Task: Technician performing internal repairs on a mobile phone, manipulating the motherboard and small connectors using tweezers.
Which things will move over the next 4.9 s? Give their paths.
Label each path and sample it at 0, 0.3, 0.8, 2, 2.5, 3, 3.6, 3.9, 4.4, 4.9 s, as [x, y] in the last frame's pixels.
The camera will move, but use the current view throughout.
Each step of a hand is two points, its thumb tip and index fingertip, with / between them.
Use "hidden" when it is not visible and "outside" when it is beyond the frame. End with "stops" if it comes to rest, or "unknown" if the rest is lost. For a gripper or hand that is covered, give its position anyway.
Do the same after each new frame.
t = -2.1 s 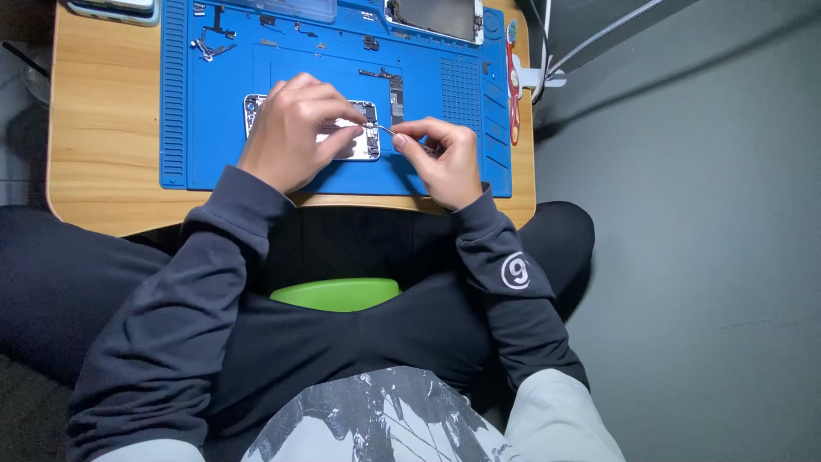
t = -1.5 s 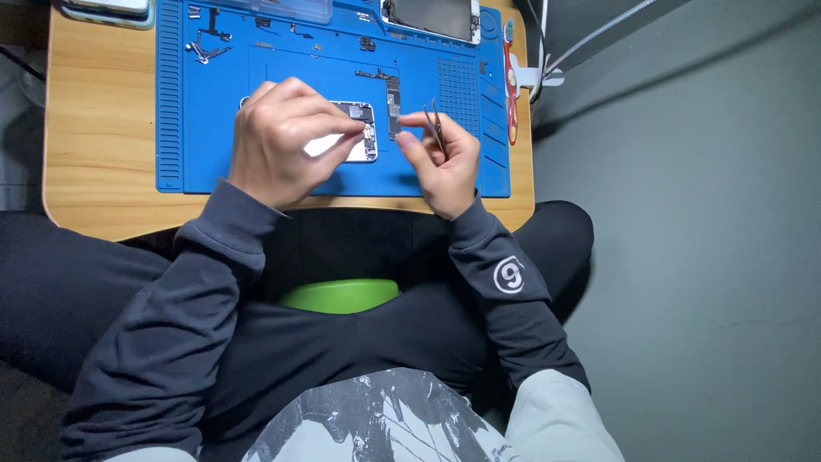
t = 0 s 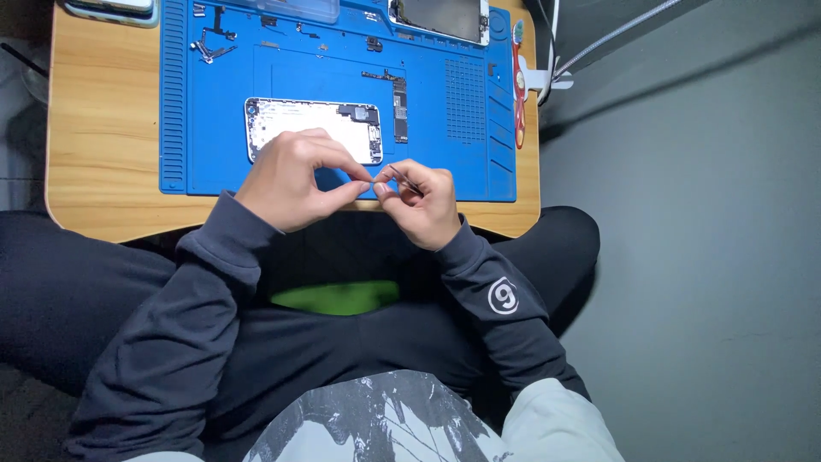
metal tweezers: [408, 184] [410, 173] [410, 168] [369, 112] [369, 115] [393, 104] [362, 121] [365, 111] [353, 100] [361, 88]
tiny phone connector part: [372, 181] [372, 175] [376, 179] [341, 120] [337, 115] [337, 114] [334, 112] [330, 108] hidden hidden
left hand: [364, 180]/[365, 179] [364, 177]/[367, 172] [367, 178]/[373, 171] [329, 129]/[336, 121] [326, 126]/[332, 117] [325, 123]/[331, 114] [327, 119]/[331, 110] [322, 116]/[326, 108] [324, 136]/[329, 132] [327, 134]/[330, 135]
right hand: [379, 186]/[379, 186] [376, 182]/[374, 177] [376, 176]/[375, 177] [373, 120]/[373, 104] [380, 123]/[376, 108] [387, 111]/[385, 103] [370, 129]/[368, 116] [368, 118]/[371, 110] [356, 115]/[355, 108] [352, 94]/[356, 101]

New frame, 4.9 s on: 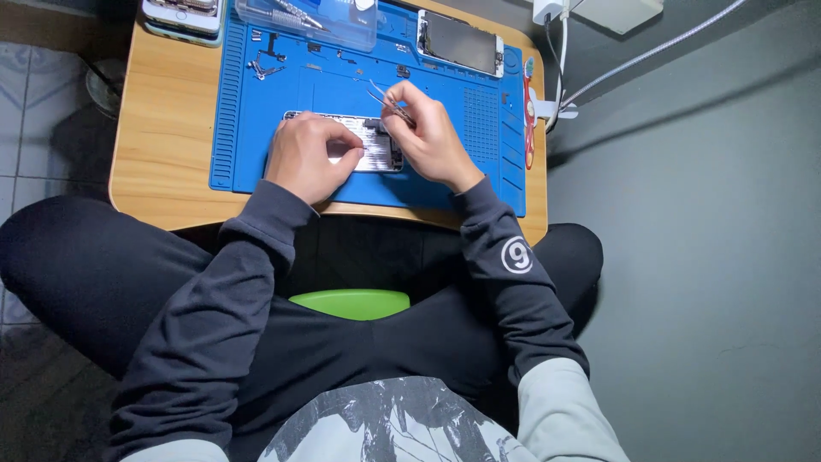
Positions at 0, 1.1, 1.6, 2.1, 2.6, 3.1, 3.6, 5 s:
metal tweezers: [394, 107] [430, 165] [436, 159] [429, 173] [407, 193] [430, 175] [433, 192] [396, 135]
tiny phone connector part: hidden [403, 176] [402, 171] [404, 175] [402, 175] [405, 166] [406, 167] [372, 130]
left hand: [358, 146]/[359, 148] [394, 177]/[401, 172] [396, 172]/[402, 164] [401, 176]/[403, 173] [398, 175]/[400, 175] [401, 169]/[400, 163] [401, 165]/[404, 159] [363, 145]/[362, 134]
right hand: [386, 111]/[389, 117] [404, 182]/[401, 181] [405, 173]/[405, 171] [401, 176]/[412, 178] [393, 186]/[407, 177] [405, 175]/[413, 168] [409, 169]/[403, 168] [392, 146]/[396, 136]

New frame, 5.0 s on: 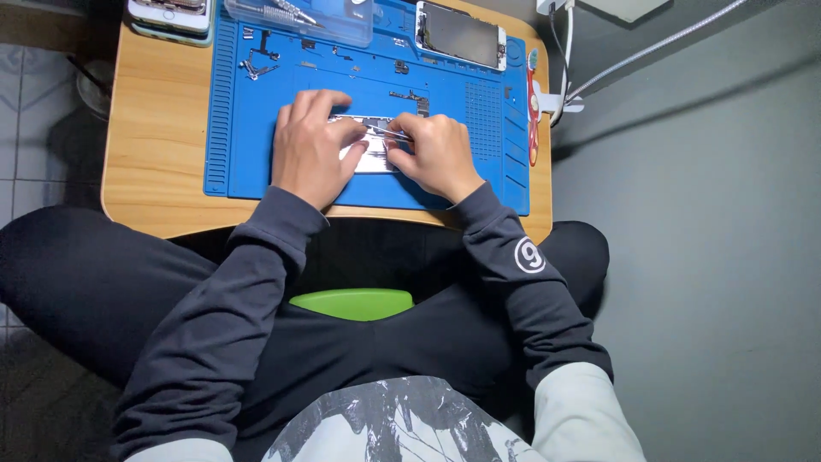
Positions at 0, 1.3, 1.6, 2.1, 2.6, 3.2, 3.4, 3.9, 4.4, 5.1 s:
metal tweezers: [394, 133] [388, 129] [385, 132] [388, 125] [423, 124] [434, 147] [425, 143] [412, 144] [409, 147] [405, 147]
tiny phone connector part: [368, 130] hidden hidden hidden [383, 125] stops
left hand: [360, 145]/[358, 134] [360, 128]/[359, 126] [359, 128]/[359, 124] [376, 133]/[371, 108] [385, 126]/[379, 115] [383, 125]/[380, 129] [386, 129]/[382, 126] [384, 126]/[383, 126] [384, 127]/[386, 113] [386, 128]/[385, 118]
right hand: [390, 145]/[393, 135] [390, 142]/[400, 136] [389, 145]/[399, 138] [393, 140]/[401, 136] [401, 136]/[411, 120] [424, 147]/[425, 140] [418, 145]/[419, 133] [416, 149]/[411, 144] [413, 151]/[410, 147] [410, 155]/[407, 156]

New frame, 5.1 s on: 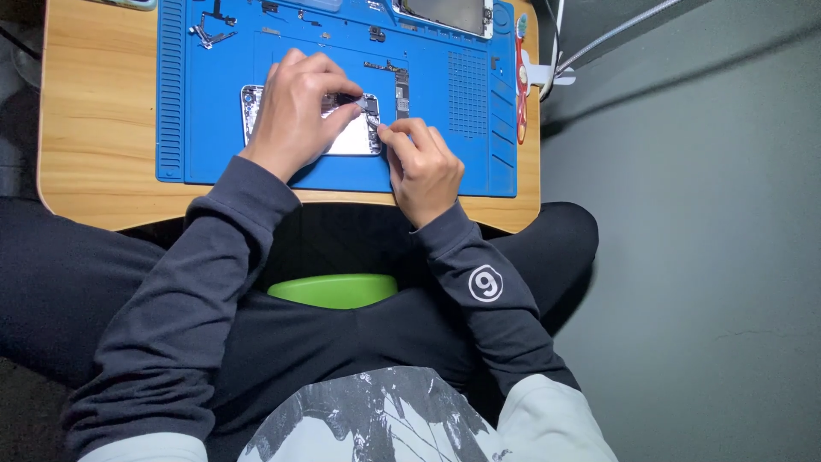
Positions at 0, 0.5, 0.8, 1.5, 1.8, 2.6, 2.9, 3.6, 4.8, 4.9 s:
metal tweezers: [381, 126] [384, 123] [389, 119] [385, 121] [384, 119] [491, 78] [495, 68] [467, 85] [418, 108] [419, 107]
left hand: [361, 104]/[360, 93] [361, 104]/[360, 95] [360, 105]/[359, 96] [364, 105]/[356, 104] [367, 109]/[360, 105] [366, 121]/[361, 112] [362, 119]/[363, 109] [363, 111]/[356, 109] stops
right hand: [387, 134]/[384, 135] [388, 130]/[389, 124] [394, 123]/[390, 120] [391, 127]/[386, 123] [393, 127]/[386, 123] [498, 79]/[500, 44] [472, 64]/[469, 56] [450, 78]/[447, 86] [391, 106]/[386, 113] [391, 104]/[387, 112]

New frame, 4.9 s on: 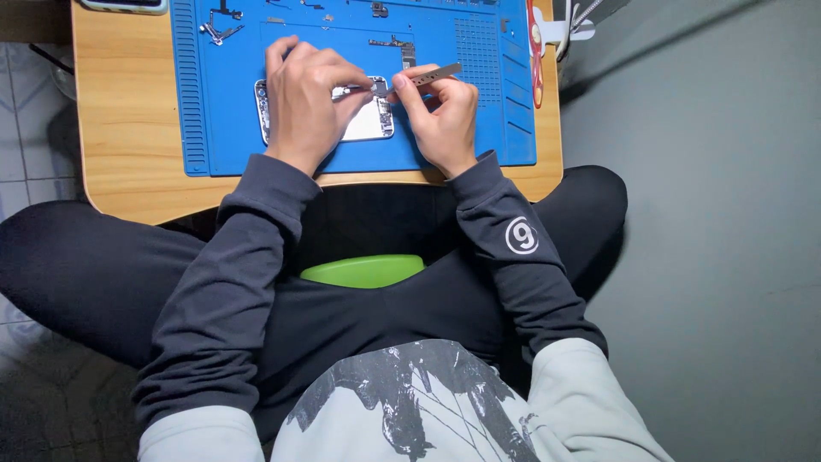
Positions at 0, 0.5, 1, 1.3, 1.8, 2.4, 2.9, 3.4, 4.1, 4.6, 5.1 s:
metal tweezers: [426, 77] [427, 74] [428, 98] [421, 111] [416, 111] [418, 112] [421, 97] [420, 88] stops
right hand: [398, 77]/[395, 86] [397, 76]/[393, 81] [405, 92]/[402, 86] [391, 103]/[390, 97] [388, 104]/[387, 96] [388, 105]/[388, 98] [399, 93]/[399, 94] [396, 85]/[400, 97] stops

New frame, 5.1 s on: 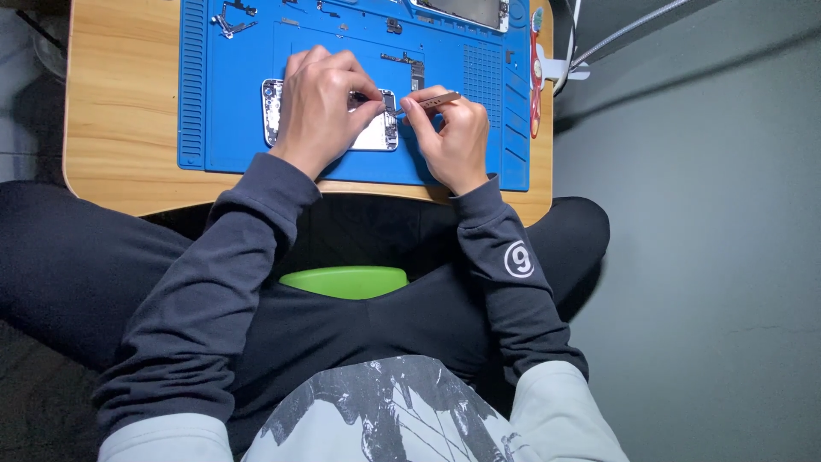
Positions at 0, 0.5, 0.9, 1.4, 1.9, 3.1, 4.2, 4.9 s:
metal tweezers: [428, 104] [427, 104] [426, 104] [438, 104] [426, 114] [425, 115] [487, 98] [507, 83]
right hand: [406, 99]/[406, 106] [404, 99]/[405, 106] [402, 99]/[403, 106] [417, 99]/[413, 112] [405, 111]/[405, 114] [404, 110]/[404, 115] [492, 110]/[486, 103] [510, 84]/[511, 68]

